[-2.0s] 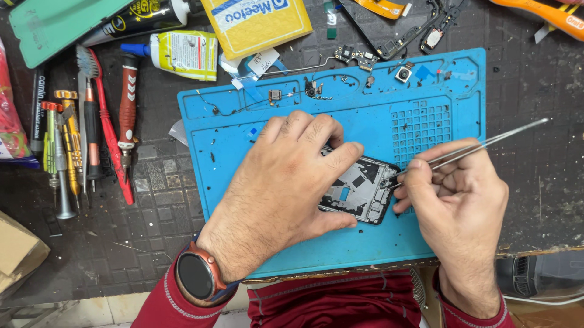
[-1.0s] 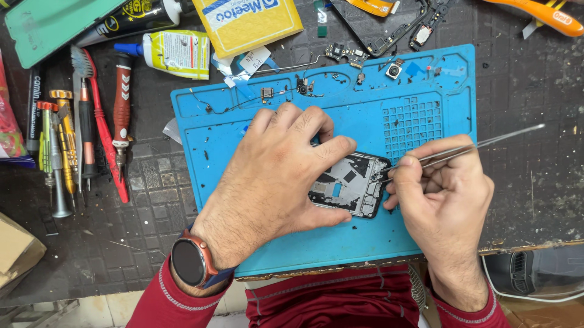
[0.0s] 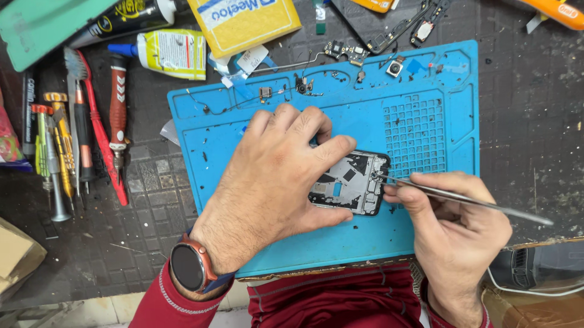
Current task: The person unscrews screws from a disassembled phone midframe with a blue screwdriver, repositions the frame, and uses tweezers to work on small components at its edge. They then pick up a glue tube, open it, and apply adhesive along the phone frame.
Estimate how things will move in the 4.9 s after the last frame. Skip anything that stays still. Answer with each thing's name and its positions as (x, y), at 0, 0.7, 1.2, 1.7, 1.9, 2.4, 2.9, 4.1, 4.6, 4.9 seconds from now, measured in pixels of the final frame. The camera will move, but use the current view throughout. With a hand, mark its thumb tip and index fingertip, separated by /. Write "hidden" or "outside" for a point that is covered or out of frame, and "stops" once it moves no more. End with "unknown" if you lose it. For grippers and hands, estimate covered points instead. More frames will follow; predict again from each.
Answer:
long metal tweezers: (465, 200) (464, 198) (464, 198) (466, 187) (469, 188) (471, 174) (467, 166) (460, 157) (465, 160) (465, 160)
right hand: (408, 186)/(421, 176) (406, 180)/(419, 176) (407, 179)/(421, 175) (412, 174)/(419, 172) (412, 173)/(424, 169) (415, 165)/(434, 163) (412, 159)/(425, 162) (407, 157)/(415, 160) (411, 155)/(422, 158) (411, 155)/(421, 159)

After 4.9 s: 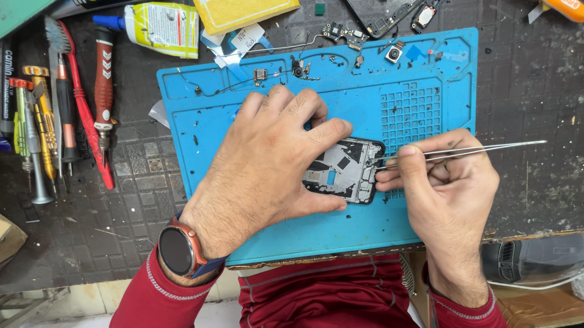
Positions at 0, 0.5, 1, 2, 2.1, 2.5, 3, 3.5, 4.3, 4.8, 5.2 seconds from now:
long metal tweezers: (460, 151) (461, 152) (459, 151) (458, 149) (457, 149) (458, 150) (457, 151) (458, 151) (471, 186) (451, 179) (450, 173)
left hand: (336, 206)/(342, 134) (336, 208)/(343, 133) (336, 207)/(343, 133) (335, 207)/(343, 133) (335, 208)/(344, 134) (335, 209)/(345, 133) (334, 207)/(345, 133) (335, 207)/(344, 133) (338, 197)/(313, 134) stops
right hand: (406, 145)/(416, 150) (408, 143)/(419, 148) (406, 145)/(413, 149) (406, 145)/(413, 150) (405, 146)/(413, 150) (404, 146)/(413, 151) (403, 148)/(415, 149) (403, 148)/(415, 149) (415, 166)/(430, 171) (399, 166)/(411, 166) (399, 160)/(410, 162)

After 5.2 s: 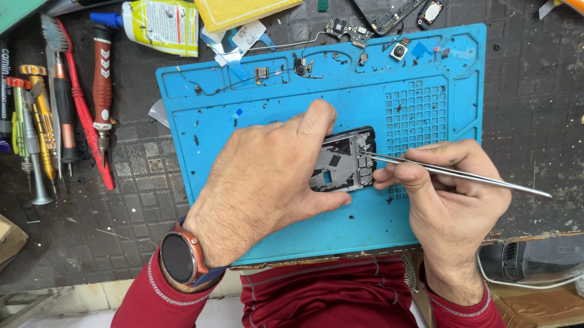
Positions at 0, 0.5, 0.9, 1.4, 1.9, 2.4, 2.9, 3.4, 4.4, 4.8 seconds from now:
long metal tweezers: (458, 174) (458, 170) (462, 190) (467, 193) (466, 194) (459, 199) (517, 107) (455, 45) (419, 78) (422, 78)
left hand: (342, 198)/(314, 132) (342, 198)/(317, 130) (345, 197)/(323, 127) (345, 198)/(322, 128) (352, 194)/(342, 131) (360, 172)/(357, 159) (317, 110)/(294, 123) (346, 207)/(350, 123) (343, 206)/(345, 132) (343, 206)/(346, 132)
right hand: (405, 160)/(415, 162) (408, 155)/(417, 158) (411, 163)/(427, 169) (418, 165)/(437, 167) (422, 186)/(441, 169) (411, 195)/(431, 176) (485, 116)/(502, 82) (408, 92)/(409, 78) (391, 117)/(389, 113) (390, 118)/(391, 112)

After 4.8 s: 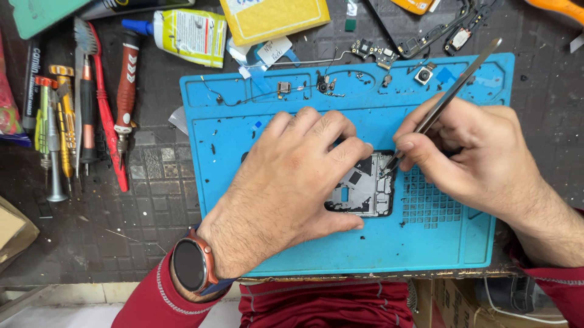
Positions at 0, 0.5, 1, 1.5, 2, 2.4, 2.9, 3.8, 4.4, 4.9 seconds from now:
black and silver phone midframe: (340, 190) (341, 188) (340, 189) (338, 191) (336, 212) (365, 221) (367, 222) (360, 228) (360, 235) (361, 236)
long metal tweezers: (443, 105) (447, 106) (447, 105) (473, 89) (489, 157) (469, 181) (470, 173) (466, 160) (467, 162) (472, 159)
left hand: (353, 228)/(363, 155) (352, 228)/(363, 155) (353, 227)/(363, 155) (353, 222)/(357, 145) (367, 170)/(347, 124) (364, 172)/(365, 138) (365, 169)/(370, 135) (371, 182)/(372, 137) (370, 185)/(375, 141) (371, 186)/(376, 146)
right hand: (408, 142)/(409, 136) (406, 142)/(410, 138) (409, 138)/(411, 136) (418, 123)/(419, 115) (442, 153)/(478, 130) (398, 173)/(436, 159) (392, 164)/(431, 157) (393, 176)/(412, 152) (394, 173)/(416, 152) (390, 173)/(411, 149)

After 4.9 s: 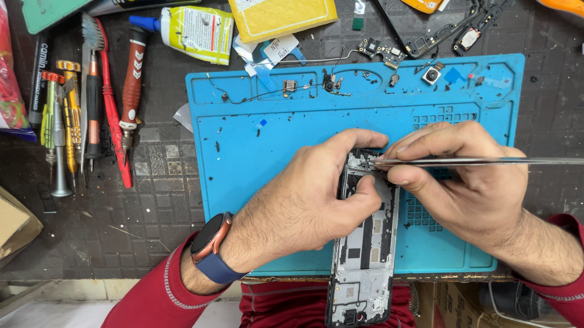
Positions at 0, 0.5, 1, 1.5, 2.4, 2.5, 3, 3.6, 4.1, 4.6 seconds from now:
black and silver phone midframe: (365, 237) (365, 238) (364, 239) (360, 238) (359, 240) (359, 239) (358, 239) (357, 239) (363, 220) (364, 220)
long metal tweezers: (479, 161) (480, 155) (478, 149) (473, 161) (472, 170) (473, 172) (472, 172) (456, 189) (473, 162) (467, 166)
left hand: (376, 187)/(381, 147) (375, 186)/(380, 147) (373, 185)/(381, 145) (372, 190)/(378, 148) (370, 189)/(377, 148) (371, 190)/(378, 148) (371, 189)/(378, 148) (376, 185)/(383, 149) (372, 174)/(375, 144) (367, 173)/(372, 145)
right hand: (395, 174)/(417, 150) (394, 167)/(414, 150) (398, 163)/(416, 147) (393, 175)/(409, 151) (391, 177)/(405, 155) (392, 178)/(405, 157) (391, 177)/(403, 157) (385, 176)/(398, 155) (394, 163)/(423, 154) (388, 168)/(417, 157)

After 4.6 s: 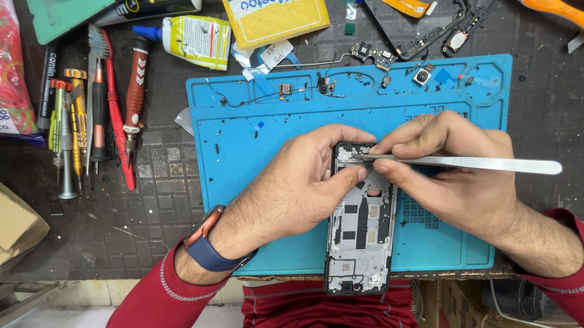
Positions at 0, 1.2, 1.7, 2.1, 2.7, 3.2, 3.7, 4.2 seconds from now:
black and silver phone midframe: (361, 219) (360, 217) (356, 218) (362, 215) (368, 227) (363, 212) (353, 197) (353, 197)
long metal tweezers: (461, 162) (461, 160) (455, 163) (530, 111) outside (486, 61) (375, 97) (454, 136)
left hand: (364, 172)/(369, 144) (363, 171)/(369, 144) (364, 175)/(372, 150) (364, 161)/(366, 140) (379, 190)/(418, 156) (371, 233)/(409, 156) (369, 225)/(406, 151) (371, 227)/(403, 147)
right hand: (384, 167)/(412, 155) (385, 167)/(414, 158) (382, 164)/(411, 154) (489, 130)/(495, 102) outside/(551, 38) (469, 48)/(463, 60) (391, 91)/(390, 76) (436, 120)/(454, 108)

